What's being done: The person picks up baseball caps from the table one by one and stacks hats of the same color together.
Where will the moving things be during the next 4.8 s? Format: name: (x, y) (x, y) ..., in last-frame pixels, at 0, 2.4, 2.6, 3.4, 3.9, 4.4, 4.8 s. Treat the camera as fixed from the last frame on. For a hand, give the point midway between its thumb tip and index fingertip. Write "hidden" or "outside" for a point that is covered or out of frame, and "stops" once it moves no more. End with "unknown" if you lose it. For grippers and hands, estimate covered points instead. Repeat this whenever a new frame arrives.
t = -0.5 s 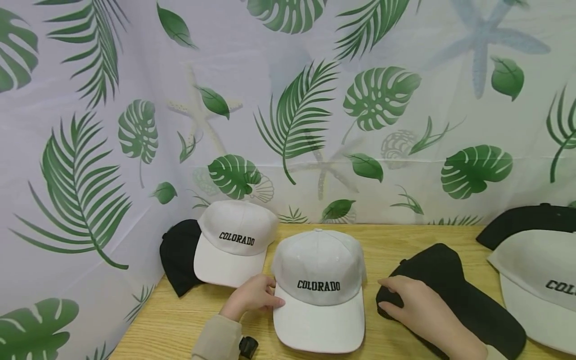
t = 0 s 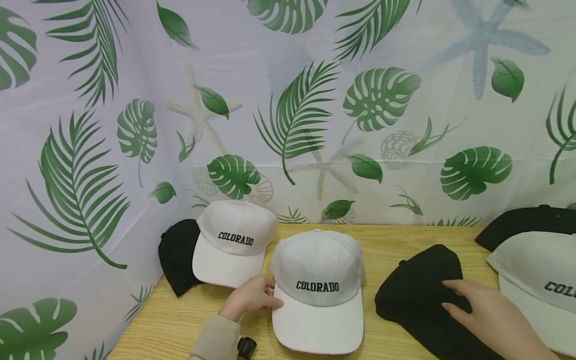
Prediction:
white COLORADO baseball cap: (318, 290) (317, 289) (318, 289) (303, 317) (303, 330) (296, 338) (297, 342)
white COLORADO baseball cap: (544, 288) hidden (485, 246) (335, 262) (323, 267) (321, 276) (321, 278)
left hand: (290, 288) (290, 289) (290, 289) (290, 290) (291, 291) (290, 289) (287, 276)

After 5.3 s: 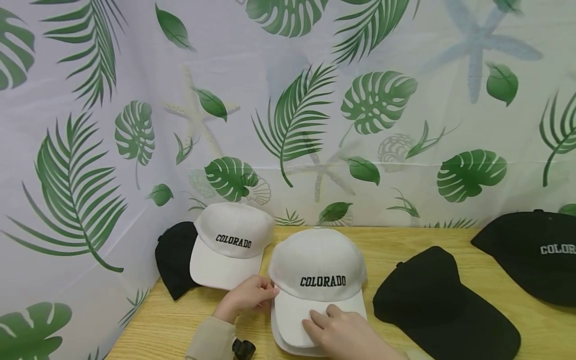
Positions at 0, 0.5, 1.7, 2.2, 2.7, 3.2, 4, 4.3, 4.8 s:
white COLORADO baseball cap: (292, 348) (278, 332) hidden hidden hidden hidden hidden hidden hidden
plain black baseball cap: (442, 302) (442, 302) (442, 302) (442, 302) (474, 300) stops
left hand: (285, 286) (287, 286) (288, 290) (289, 291) (291, 292) (290, 293) (289, 291) (286, 278) (285, 259)
right hand: (314, 325) (339, 330) (353, 310) (358, 280) (373, 276) (359, 283) (358, 288) (353, 297) (348, 306)

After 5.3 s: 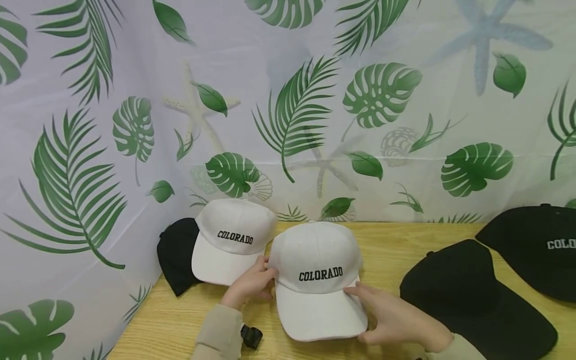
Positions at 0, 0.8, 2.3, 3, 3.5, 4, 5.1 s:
left hand: (286, 258) (298, 219) (287, 266) (293, 289) (310, 251) (308, 253) (294, 284)
right hand: (353, 301) (339, 315) (371, 282) (362, 291) (339, 248) (341, 251) (358, 291)

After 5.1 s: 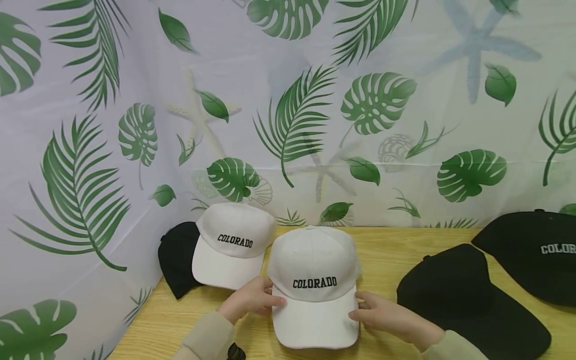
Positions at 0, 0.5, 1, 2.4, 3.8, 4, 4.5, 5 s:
white COLORADO baseball cap: (233, 245) (233, 245) (234, 244) (236, 218) (313, 278) (311, 282) (314, 288) (314, 289)
left hand: (293, 286) (266, 249) (217, 245) (214, 235) (284, 286) (283, 289) (287, 292) (287, 287)
right hand: (356, 294) (361, 283) (362, 281) (359, 278) (356, 264) (353, 269) (359, 277) (355, 284)

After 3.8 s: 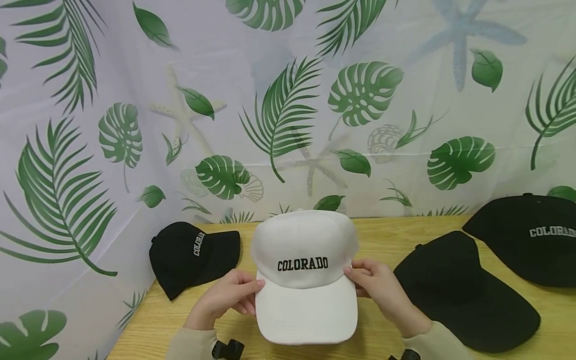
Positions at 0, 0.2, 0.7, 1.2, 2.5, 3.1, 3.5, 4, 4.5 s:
right hand: (349, 258) (346, 263) (352, 270) (348, 278) (345, 284) (339, 287) (346, 280) (344, 286) (344, 288)

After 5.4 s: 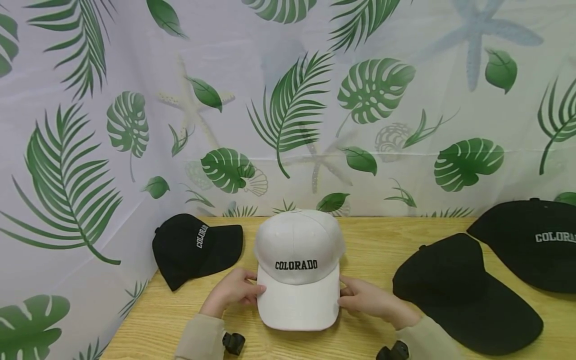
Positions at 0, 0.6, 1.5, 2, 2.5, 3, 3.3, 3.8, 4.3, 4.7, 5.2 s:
left hand: (277, 277) (276, 274) (280, 261) (280, 241) (289, 243) (293, 226) (301, 223) (300, 221) (282, 212) (284, 214) (273, 230)
right hand: (340, 278) (338, 276) (337, 262) (327, 237) (327, 241) (317, 223) (312, 214) (313, 214) (323, 210) (325, 214) unknown

